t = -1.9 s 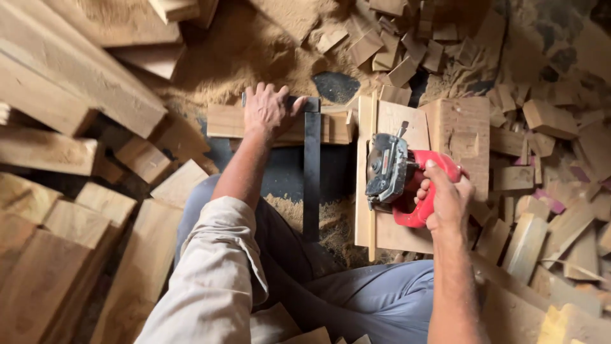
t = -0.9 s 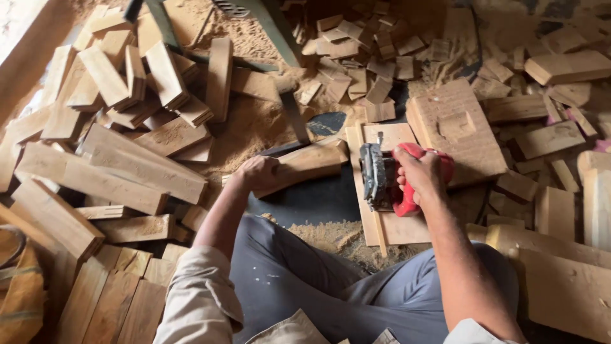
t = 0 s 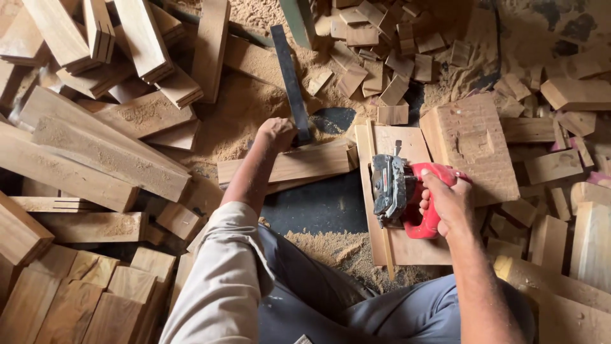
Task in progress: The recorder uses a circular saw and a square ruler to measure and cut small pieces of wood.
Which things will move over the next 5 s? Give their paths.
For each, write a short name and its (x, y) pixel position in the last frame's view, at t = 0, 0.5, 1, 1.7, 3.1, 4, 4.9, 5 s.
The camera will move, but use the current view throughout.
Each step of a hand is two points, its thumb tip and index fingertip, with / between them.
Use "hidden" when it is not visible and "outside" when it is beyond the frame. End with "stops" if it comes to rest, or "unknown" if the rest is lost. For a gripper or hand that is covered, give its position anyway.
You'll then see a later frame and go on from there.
red circular saw with wooden base plate: (407, 193) (407, 197) (413, 197) (415, 198) (360, 192) (351, 180) (349, 176) (348, 175)
black metal square ruler: (295, 97) (256, 110) (256, 114) (308, 196) (311, 187) (308, 179) stops
short wooden plank workpiece: (286, 164) (286, 164) (286, 164) (286, 164) (270, 172) (263, 167) stops
left hand: (287, 134)/(282, 128) (251, 148)/(252, 142) (256, 157)/(252, 146) (267, 152)/(279, 135) (298, 154)/(287, 133) (294, 141)/(277, 139) stops
right hand: (425, 172)/(427, 178) (421, 172)/(423, 177) (428, 178)/(431, 181) (430, 174)/(431, 180) (374, 194)/(375, 196) (366, 183)/(366, 182) (366, 180)/(366, 178) (365, 179)/(365, 177)

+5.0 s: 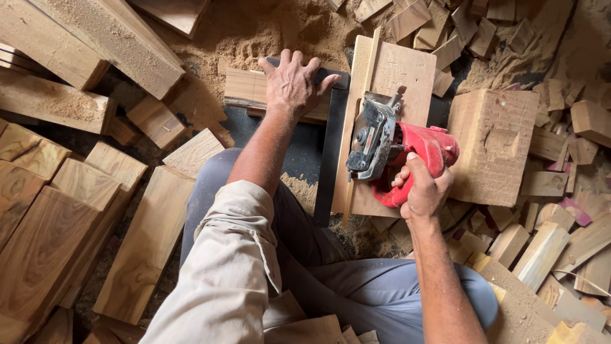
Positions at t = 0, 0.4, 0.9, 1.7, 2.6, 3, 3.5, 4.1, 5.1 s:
red circular saw with wooden base plate: (393, 143) (394, 136) (396, 126) (399, 106) (493, 154) (506, 165) (530, 149) (528, 142) (528, 142)
black metal square ruler: (334, 127) (334, 126) (335, 126) (335, 124) (329, 130) (322, 138) (331, 134) (331, 134) (459, 110)
short wooden plank workpiece: (286, 94) (287, 94) (287, 93) (286, 92) (289, 95) (281, 102) (288, 97) (291, 97) (321, 73)
left hand: (337, 78)/(313, 67) (336, 77)/(313, 66) (335, 74)/(312, 67) (333, 70)/(313, 62) (331, 75)/(311, 62) (325, 85)/(303, 70) (338, 79)/(315, 60) (337, 78)/(314, 64) (328, 105)/(318, 69)
right hand: (412, 155)/(412, 153) (414, 147)/(413, 146) (416, 134)/(417, 133) (419, 111)/(419, 109) (535, 158)/(531, 158) (547, 171)/(551, 158) (586, 157)/(605, 155) (373, 124)/(373, 81) (406, 150)/(411, 153)

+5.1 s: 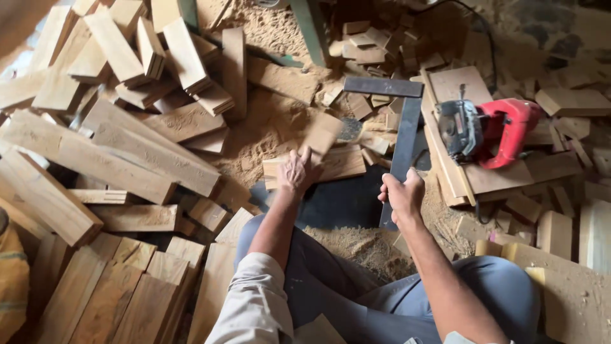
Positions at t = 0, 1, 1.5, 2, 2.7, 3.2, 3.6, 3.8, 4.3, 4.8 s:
red circular saw with wooden base plate: (479, 131) (479, 131) (479, 131) (479, 131) (474, 132) (423, 161) (374, 191) (376, 190) (370, 189) (369, 185)
black metal square ruler: (407, 134) (404, 147) (363, 168) (336, 184) (329, 188) stops
short wooden plank workpiece: (310, 151) (316, 175) (309, 169) (310, 172) (299, 173) (300, 172) (296, 173) stops
left hand: (322, 170)/(306, 149) (314, 183)/(314, 153) (324, 193)/(312, 149) (325, 156)/(313, 141) (318, 159)/(303, 145) stops
right hand: (385, 178)/(390, 178) (384, 187)/(389, 188) (358, 207)/(362, 206) (342, 216)/(347, 215) (506, 113)/(502, 114) (442, 155)/(445, 154) (390, 192)/(392, 185) (391, 195)/(391, 193) (384, 194)/(383, 195) (385, 190)/(385, 190)

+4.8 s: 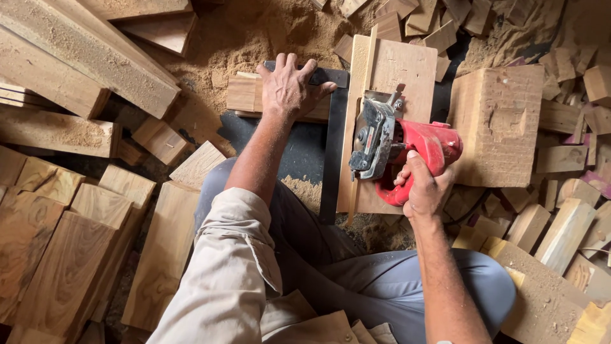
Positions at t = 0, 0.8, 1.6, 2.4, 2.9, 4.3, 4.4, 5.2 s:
red circular saw with wooden base plate: (393, 141) (394, 138) (394, 127) (396, 110) (396, 90) (522, 123) (516, 120) (516, 120)
black metal square ruler: (335, 126) (335, 125) (334, 125) (333, 125) (332, 123) (331, 137) (333, 136) (400, 111)
short wooden plank workpiece: (293, 99) (292, 99) (289, 99) (286, 100) (284, 98) (296, 107) (298, 107) (310, 103)
left hand: (335, 86)/(312, 64) (334, 87)/(311, 63) (331, 86)/(308, 65) (328, 84)/(305, 67) (328, 82)/(304, 65) (329, 93)/(304, 67) (330, 93)/(305, 69) (329, 127)/(324, 87)
right hand: (413, 153)/(412, 153) (413, 149)/(411, 150) (414, 135)/(412, 136) (415, 116)/(413, 118) (417, 89)/(415, 89) (571, 130)/(592, 130) (528, 127)/(553, 119) (371, 158)/(378, 156)

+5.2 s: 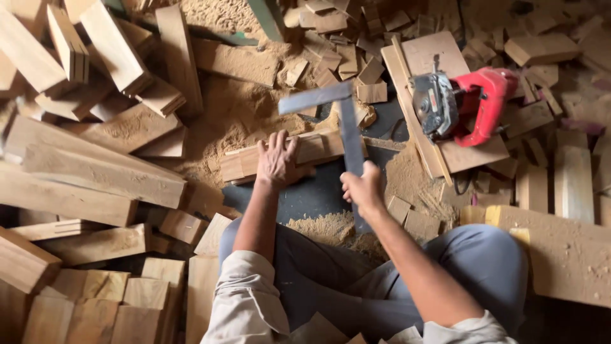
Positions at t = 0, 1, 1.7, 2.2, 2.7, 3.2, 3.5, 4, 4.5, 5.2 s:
red circular saw with wooden base plate: (453, 105) (453, 105) (453, 105) (459, 103) (401, 150) (350, 175) (348, 169) (345, 162) stops
black metal square ruler: (350, 134) (323, 157) (312, 154) (312, 170) (311, 171) (306, 172) (304, 167) stops
short wooden plank workpiece: (284, 155) (265, 165) (270, 151) (265, 165) (270, 162) (262, 166) stops
left hand: (306, 167)/(291, 138) (289, 142)/(283, 122) (288, 123)/(270, 110) (292, 137)/(276, 132) (292, 135)/(271, 129) (286, 134)/(268, 132) (282, 130)/(266, 131) stops
right hand: (344, 179)/(350, 175) (322, 191)/(326, 190) (410, 101)/(414, 91) (484, 89)/(483, 96) (420, 150)/(421, 144) (367, 178)/(366, 179) (365, 175)/(365, 178) (363, 167)/(363, 171) stops

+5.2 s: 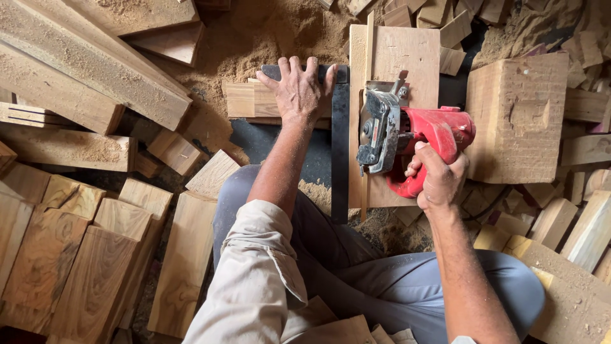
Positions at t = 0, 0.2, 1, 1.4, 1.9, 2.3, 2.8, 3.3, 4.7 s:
red circular saw with wooden base plate: (400, 132) (399, 131) (398, 121) (396, 112) (396, 97) (394, 85) (410, 51) (552, 142) (559, 104)
short wooden plank workpiece: (296, 100) (295, 101) (293, 100) (291, 100) (290, 95) (289, 95) (287, 95) (281, 101) (294, 98)
right hand: (421, 145)/(421, 150) (421, 144)/(421, 149) (421, 131)/(420, 131) (420, 118)/(420, 118) (419, 101)/(419, 102) (420, 86)/(420, 83) (440, 38)/(441, 41) (600, 142)/(604, 133) (393, 84)/(427, 66)

